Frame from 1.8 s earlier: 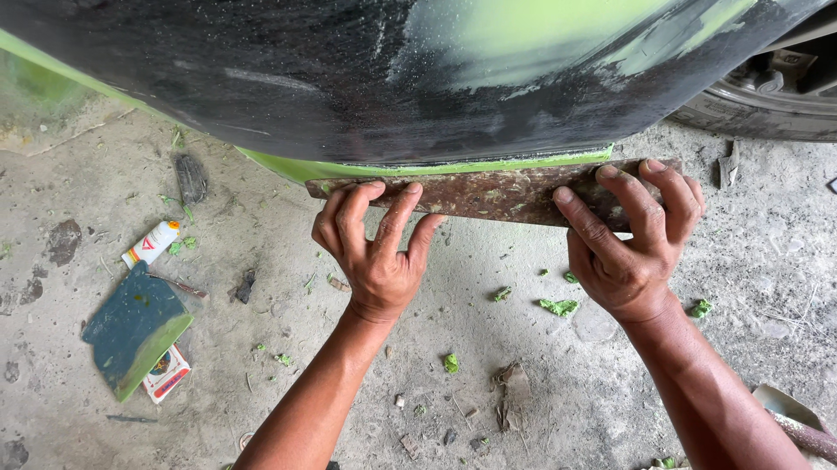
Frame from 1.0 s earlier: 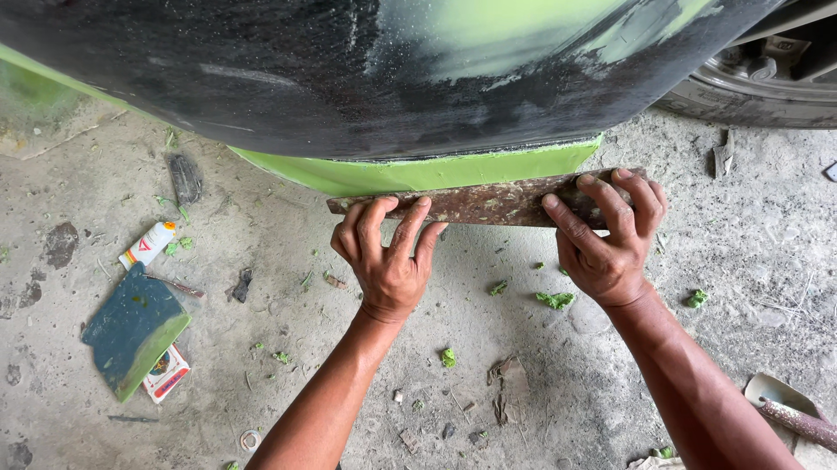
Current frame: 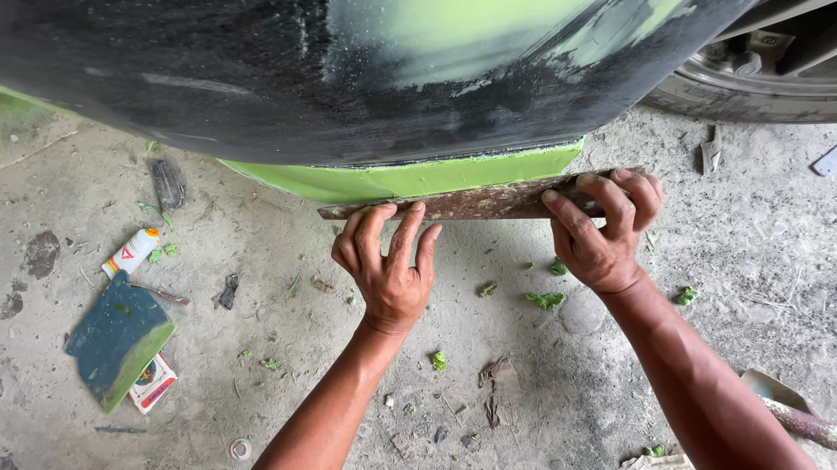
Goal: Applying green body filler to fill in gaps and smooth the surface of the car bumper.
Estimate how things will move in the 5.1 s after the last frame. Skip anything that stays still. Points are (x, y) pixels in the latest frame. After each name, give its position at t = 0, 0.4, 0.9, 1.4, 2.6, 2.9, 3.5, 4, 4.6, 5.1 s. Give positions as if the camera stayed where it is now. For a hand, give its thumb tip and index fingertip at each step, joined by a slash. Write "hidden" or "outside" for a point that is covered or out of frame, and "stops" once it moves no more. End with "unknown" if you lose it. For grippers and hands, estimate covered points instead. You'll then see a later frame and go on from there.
left hand: (440, 233)/(423, 212) (447, 244)/(433, 220) (427, 235)/(397, 204) (419, 226)/(390, 195) (435, 234)/(423, 213) (439, 237)/(429, 219) (433, 243)/(404, 213) (425, 223)/(398, 194) (435, 226)/(409, 197) (426, 226)/(400, 194)
right hand: (565, 214)/(548, 206) (560, 214)/(548, 210) (577, 220)/(545, 210) (578, 206)/(537, 198) (567, 218)/(536, 212) (567, 220)/(536, 214) (583, 225)/(551, 214) (583, 205)/(548, 196) (592, 204)/(560, 197) (594, 209)/(555, 197)

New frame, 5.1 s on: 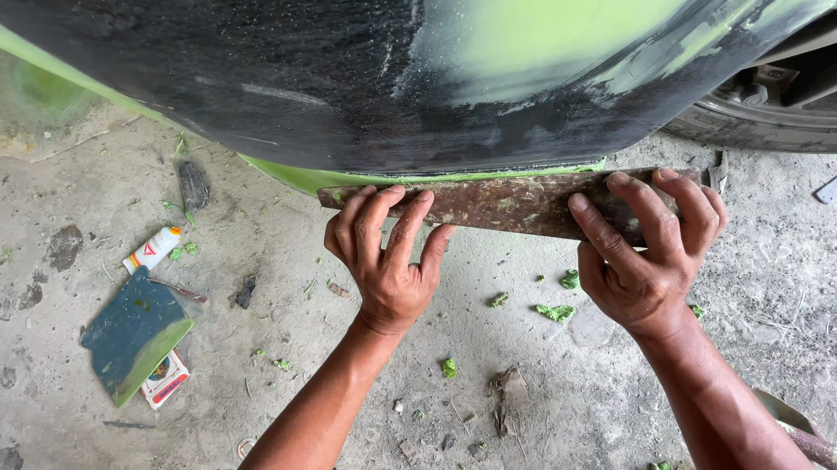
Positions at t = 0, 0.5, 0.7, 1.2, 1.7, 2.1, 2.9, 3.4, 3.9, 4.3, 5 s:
long rusty metal scraper blade: (507, 205) (505, 201) (504, 200) (504, 201) (504, 209) (502, 213) (514, 231) (502, 205) (500, 201) (502, 203) (501, 214)
left hand: (451, 234)/(428, 203) (449, 230)/(427, 200) (448, 229)/(426, 200) (445, 229)/(429, 202) (445, 232)/(437, 211) (448, 239)/(448, 220) (465, 262)/(454, 236) (442, 238)/(416, 208) (440, 231)/(419, 202) (443, 231)/(423, 206) (451, 238)/(435, 217)
right hand: (610, 225)/(575, 212) (606, 222)/(573, 207) (607, 220)/(572, 206) (595, 215)/(569, 211) (583, 218)/(563, 218) (579, 220)/(560, 218) (590, 249)/(570, 237) (599, 230)/(569, 217) (601, 226)/(567, 211) (595, 229)/(565, 214) (588, 235)/(563, 222)

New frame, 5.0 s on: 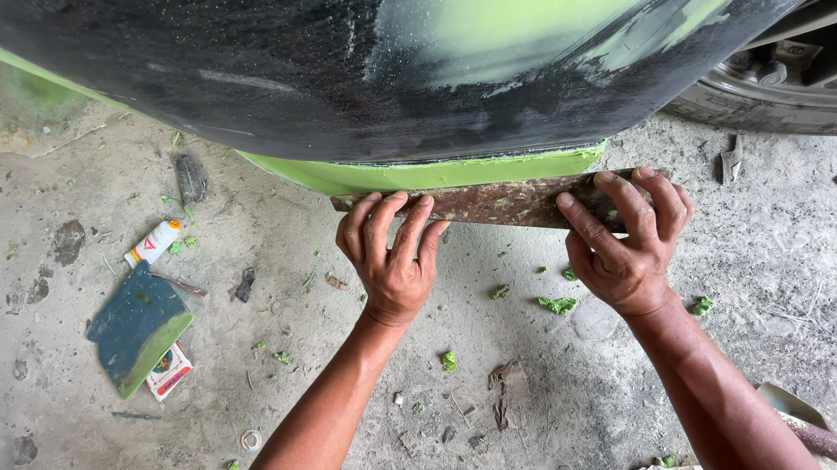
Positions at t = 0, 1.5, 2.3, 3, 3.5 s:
left hand: (446, 230)/(430, 208) (435, 226)/(411, 195) stops
right hand: (590, 225)/(563, 211) (603, 221)/(568, 206) (616, 240)/(575, 200) stops

